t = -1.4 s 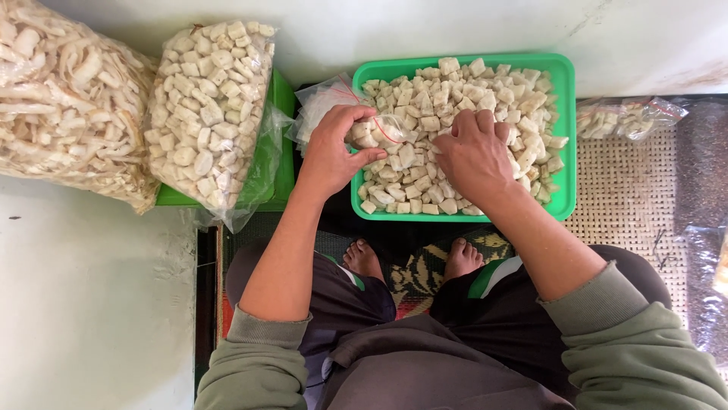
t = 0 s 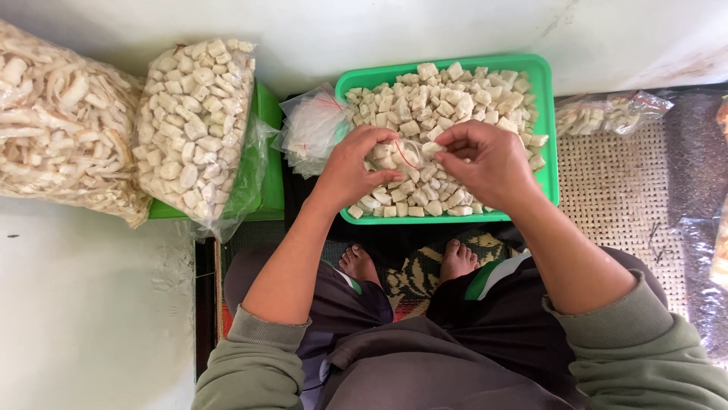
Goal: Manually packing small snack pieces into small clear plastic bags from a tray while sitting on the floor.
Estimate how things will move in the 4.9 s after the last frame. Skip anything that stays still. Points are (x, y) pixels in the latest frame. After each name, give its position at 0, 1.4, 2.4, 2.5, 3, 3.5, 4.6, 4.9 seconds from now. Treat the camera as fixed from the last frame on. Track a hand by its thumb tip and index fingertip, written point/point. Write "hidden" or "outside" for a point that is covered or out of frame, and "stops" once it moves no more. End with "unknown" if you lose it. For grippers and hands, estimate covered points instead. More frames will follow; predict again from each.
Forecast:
small clear zip bag with red seal: (397, 157) (404, 177) (403, 196) (402, 195) (401, 189) (400, 171) stops
left hand: (405, 181)/(396, 137) (403, 204)/(404, 159) (392, 222)/(411, 174) (394, 230)/(415, 169) (401, 216)/(412, 170) (407, 188)/(409, 145) (411, 183)/(409, 141) (408, 188)/(409, 148)
right hand: (438, 162)/(443, 144) (425, 173)/(421, 169) (418, 189)/(418, 187) (417, 187)/(417, 184) (428, 171)/(417, 187) (419, 183)/(414, 163) (424, 167)/(426, 159) (421, 173)/(420, 166)

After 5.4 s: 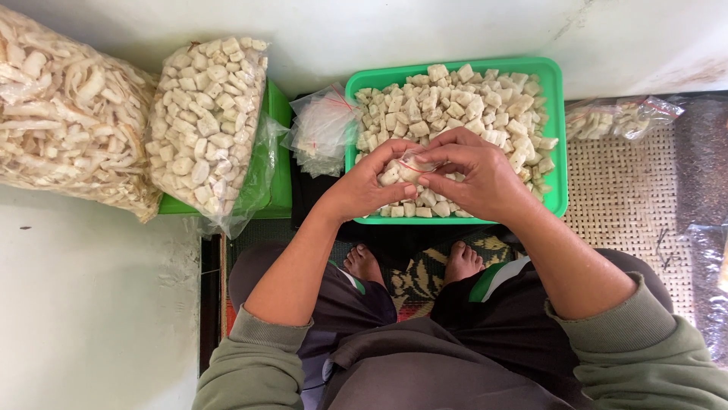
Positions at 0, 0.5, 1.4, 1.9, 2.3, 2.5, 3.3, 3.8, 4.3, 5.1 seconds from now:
small clear zip bag with red seal: (405, 171) (408, 185) (406, 190) (397, 169) (378, 148) (377, 148) (375, 150) (370, 147) (373, 149) (401, 176)
left hand: (412, 186)/(416, 147) (412, 204)/(420, 168) (413, 215)/(421, 174) (404, 198)/(407, 153) (386, 173)/(377, 127) (385, 173)/(378, 128) (382, 175)/(375, 133) (379, 173)/(372, 131) (378, 173)/(368, 131) (408, 201)/(409, 158)
right hand: (422, 180)/(422, 160) (435, 179)/(421, 179) (424, 198)/(418, 186) (441, 149)/(440, 133) (440, 156)/(440, 139) (430, 146)/(432, 136) (417, 161)/(424, 151) (414, 135)/(418, 143) (414, 143)/(416, 126) (413, 182)/(413, 175)

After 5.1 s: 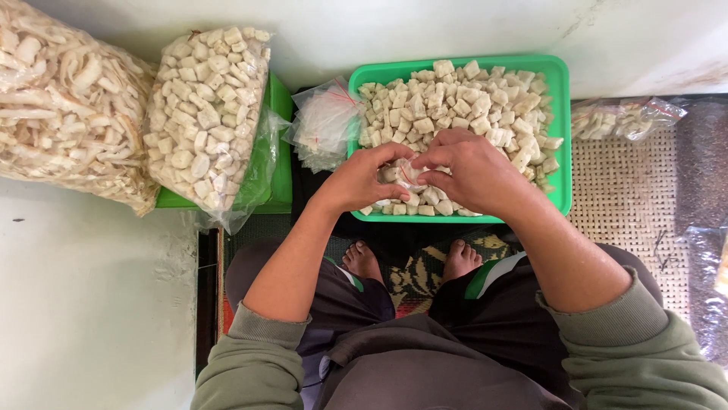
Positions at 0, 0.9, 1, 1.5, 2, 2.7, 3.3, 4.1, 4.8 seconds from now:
small clear zip bag with red seal: (406, 174) (403, 171) (403, 172) (404, 169) (406, 163) (407, 166) (406, 165) (377, 138) (373, 139)
left hand: (412, 200)/(415, 155) (412, 200)/(413, 156) (413, 199)/(414, 155) (414, 199)/(413, 155) (419, 186)/(415, 143) (416, 195)/(414, 143) (419, 189)/(415, 145) (394, 157)/(377, 116) (391, 163)/(374, 119)
right hand: (419, 180)/(420, 173) (420, 174)/(422, 173) (418, 176)/(421, 172) (422, 176)/(421, 169) (428, 166)/(426, 160) (432, 171)/(422, 158) (433, 170)/(430, 157) (421, 165)/(424, 164) (417, 145)/(426, 149)

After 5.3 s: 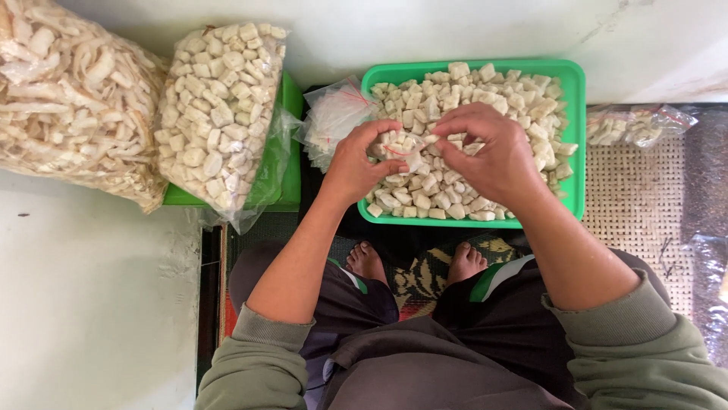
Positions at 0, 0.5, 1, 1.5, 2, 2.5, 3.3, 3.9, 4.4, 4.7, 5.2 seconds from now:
small clear zip bag with red seal: (398, 148) (416, 169) (416, 181) (419, 173) (421, 173) (396, 145) (382, 133) (392, 135) (400, 138) (403, 139) (409, 144)
left hand: (412, 171)/(399, 127) (431, 196)/(428, 149) (424, 211)/(431, 163) (421, 192)/(425, 151) (425, 192)/(426, 148) (403, 170)/(396, 120) (392, 156)/(377, 116) (401, 158)/(387, 119) (407, 160)/(393, 121) (411, 162)/(398, 123) (418, 168)/(405, 128)
right hand: (438, 146)/(438, 132) (433, 168)/(427, 164) (429, 175)/(430, 180) (443, 169)/(431, 168) (450, 164)/(427, 168) (474, 129)/(463, 119) (471, 141)/(471, 137) (485, 146)/(486, 144) (474, 177)/(470, 168) (474, 174)/(474, 170) (467, 170)/(467, 160)

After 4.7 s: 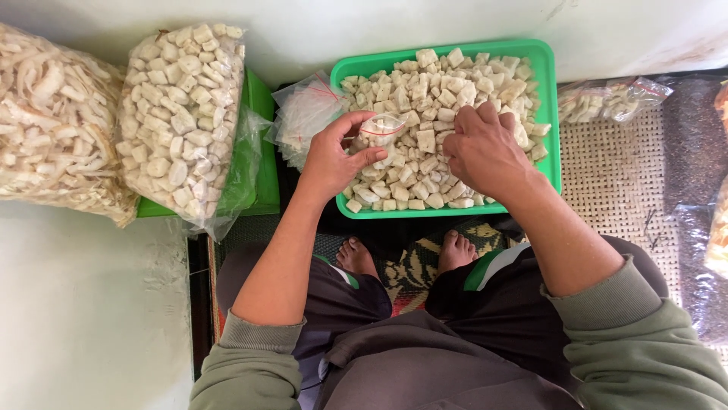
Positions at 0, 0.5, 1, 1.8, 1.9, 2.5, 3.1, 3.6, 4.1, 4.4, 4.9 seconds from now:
small clear zip bag with red seal: (380, 133) (386, 137) (406, 153) (407, 166) (407, 165) (411, 162) (412, 157) (410, 156) (402, 147) (407, 151) (396, 146)
left hand: (390, 156)/(374, 116) (397, 161)/(381, 121) (411, 177)/(404, 135) (418, 192)/(417, 148) (418, 192)/(417, 147) (415, 188)/(412, 142) (410, 181)/(411, 143) (408, 180)/(408, 144) (401, 170)/(398, 128) (407, 175)/(405, 136) (397, 165)/(390, 128)
right hand: (455, 162)/(455, 159) (447, 159)/(446, 149) (443, 149)/(441, 138) (430, 165)/(426, 164) (427, 165)/(424, 162) (431, 176)/(420, 161) (431, 172)/(432, 157) (432, 165)/(427, 152) (433, 156)/(429, 138) (434, 155)/(433, 147) (451, 133)/(446, 122)

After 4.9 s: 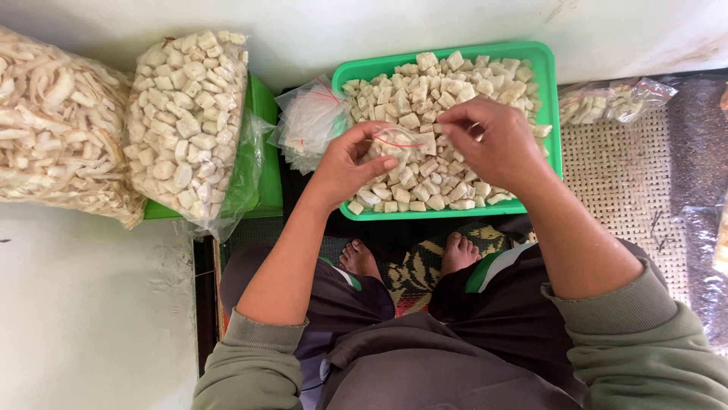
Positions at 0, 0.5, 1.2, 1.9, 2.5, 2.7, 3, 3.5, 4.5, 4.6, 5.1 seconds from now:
small clear zip bag with red seal: (397, 147) (383, 136) (382, 136) (383, 136) (381, 137) (381, 137) (381, 137) (381, 137) (382, 138) stops
left hand: (398, 166)/(391, 130) (389, 154)/(380, 122) stops
right hand: (451, 134)/(446, 123) (449, 153)/(449, 153) (444, 152)/(445, 152) (448, 160)/(445, 159) (445, 155)/(446, 164) (442, 152)/(443, 164) (427, 155)/(428, 165) (422, 153)/(431, 161) (420, 159)/(423, 162) (421, 159)/(422, 159) (437, 145)/(432, 129)

